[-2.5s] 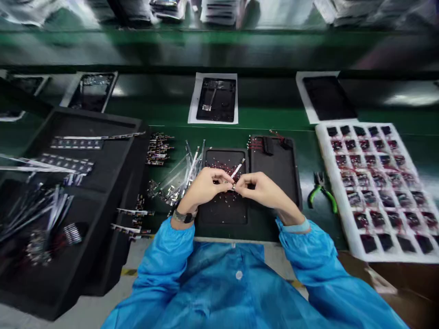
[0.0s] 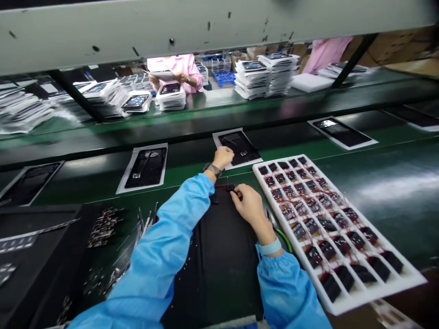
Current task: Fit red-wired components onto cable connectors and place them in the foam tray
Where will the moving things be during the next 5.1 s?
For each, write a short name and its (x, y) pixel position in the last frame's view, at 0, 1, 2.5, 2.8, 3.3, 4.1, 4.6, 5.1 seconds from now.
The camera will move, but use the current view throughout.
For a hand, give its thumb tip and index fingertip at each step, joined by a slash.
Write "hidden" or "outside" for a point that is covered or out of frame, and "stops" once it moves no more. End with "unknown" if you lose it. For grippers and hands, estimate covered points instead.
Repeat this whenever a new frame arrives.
flat ribbon cable with connector board: hidden (133, 250) (171, 212) (170, 215) (169, 216) (174, 218) stops
right hand: (233, 192)/(233, 195) (207, 207)/(214, 211) (172, 228)/(171, 230) (173, 227)/(171, 231) (170, 229)/(171, 233) (170, 233)/(173, 237) stops

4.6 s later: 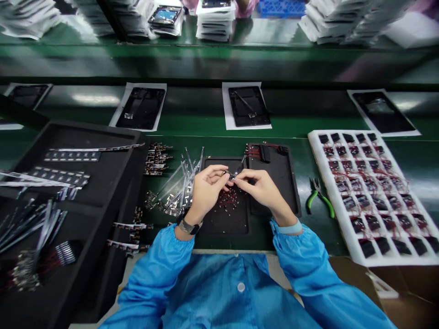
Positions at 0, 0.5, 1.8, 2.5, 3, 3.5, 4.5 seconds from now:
flat ribbon cable with connector board: (239, 168) (238, 169) (238, 170) (221, 146) (217, 151) (216, 166) (230, 191)
left hand: (231, 174)/(228, 168) (230, 175)/(226, 171) (230, 178)/(225, 174) (204, 160)/(201, 155) (201, 159)/(199, 154) (212, 168)/(210, 160) (229, 193)/(230, 190)
right hand: (235, 180)/(233, 185) (233, 182)/(233, 186) (232, 184)/(233, 186) (227, 194)/(226, 193) (218, 188)/(217, 191) (228, 185)/(225, 186) (231, 196)/(232, 198)

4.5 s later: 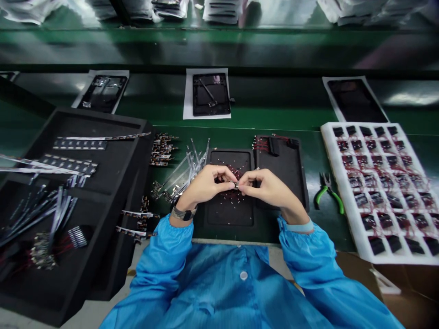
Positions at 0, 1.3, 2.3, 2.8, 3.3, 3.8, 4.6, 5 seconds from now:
flat ribbon cable with connector board: (235, 185) (235, 185) (342, 102) (317, 107) stops
flat ribbon cable with connector board: hidden hidden hidden hidden hidden (178, 200) (191, 196) (216, 158)
left hand: (236, 186)/(237, 183) (234, 186)/(235, 185) (374, 96)/(370, 92) (321, 76)/(322, 76) (176, 189)/(183, 180) (180, 216)/(176, 204) (185, 217)/(180, 209) (218, 178)/(213, 175)
right hand: (238, 188)/(238, 191) (238, 189)/(237, 190) (292, 153)/(288, 155) (299, 148)/(295, 151) (289, 149)/(290, 145) (292, 150)/(289, 144) (253, 165)/(253, 168) (243, 173)/(243, 172)

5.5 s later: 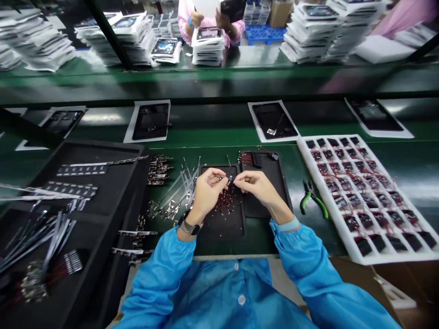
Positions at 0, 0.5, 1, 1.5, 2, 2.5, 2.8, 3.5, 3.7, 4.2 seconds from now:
flat ribbon cable with connector board: (229, 171) (232, 173) (230, 171) (233, 174) (233, 178) (233, 179) (233, 179) (214, 159) (204, 162) (209, 163)
left hand: (228, 178)/(224, 176) (229, 179)/(223, 176) (229, 181)/(223, 177) (230, 183)/(223, 177) (232, 185)/(224, 180) (233, 185)/(224, 180) (232, 185)/(224, 180) (204, 170)/(197, 164) (202, 169)/(194, 161) (204, 170)/(198, 166)
right hand: (234, 183)/(234, 184) (232, 183)/(232, 187) (232, 184)/(231, 187) (230, 188)/(231, 190) (231, 190)/(233, 192) (231, 190)/(233, 191) (230, 190)/(233, 191) (238, 200)/(238, 195) (234, 204)/(234, 198) (222, 199)/(224, 201)

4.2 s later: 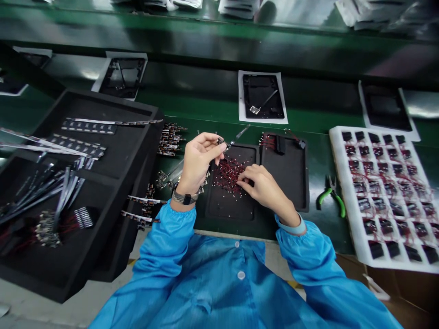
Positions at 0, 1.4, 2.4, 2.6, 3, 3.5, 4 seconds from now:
flat ribbon cable with connector board: (235, 139) (235, 143) (244, 182) stops
left hand: (228, 146)/(220, 141) (229, 146)/(225, 141) (247, 179)/(250, 176) (248, 180)/(250, 179) (246, 180)/(248, 180) stops
right hand: (237, 182)/(238, 183) (249, 180)/(248, 182) (250, 184)/(250, 187) (249, 184)/(249, 188) stops

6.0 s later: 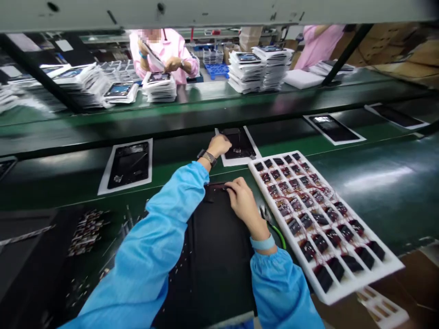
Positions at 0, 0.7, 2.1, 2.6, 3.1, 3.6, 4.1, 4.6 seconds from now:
flat ribbon cable with connector board: (235, 144) (127, 188) stops
flat ribbon cable with connector board: hidden (101, 297) (150, 233) (157, 227) (158, 224) (157, 225) (158, 226) (163, 224)
left hand: (233, 146)/(233, 146) outside/(94, 311) (148, 252)/(153, 248) (153, 242)/(154, 236) (154, 240)/(156, 236) stops
right hand: (230, 188)/(223, 186) (192, 211)/(196, 214) (161, 249)/(163, 252) (159, 243)/(162, 246) (160, 241)/(164, 245) (159, 241)/(162, 245) (162, 241)/(166, 244) (161, 246)/(165, 248)

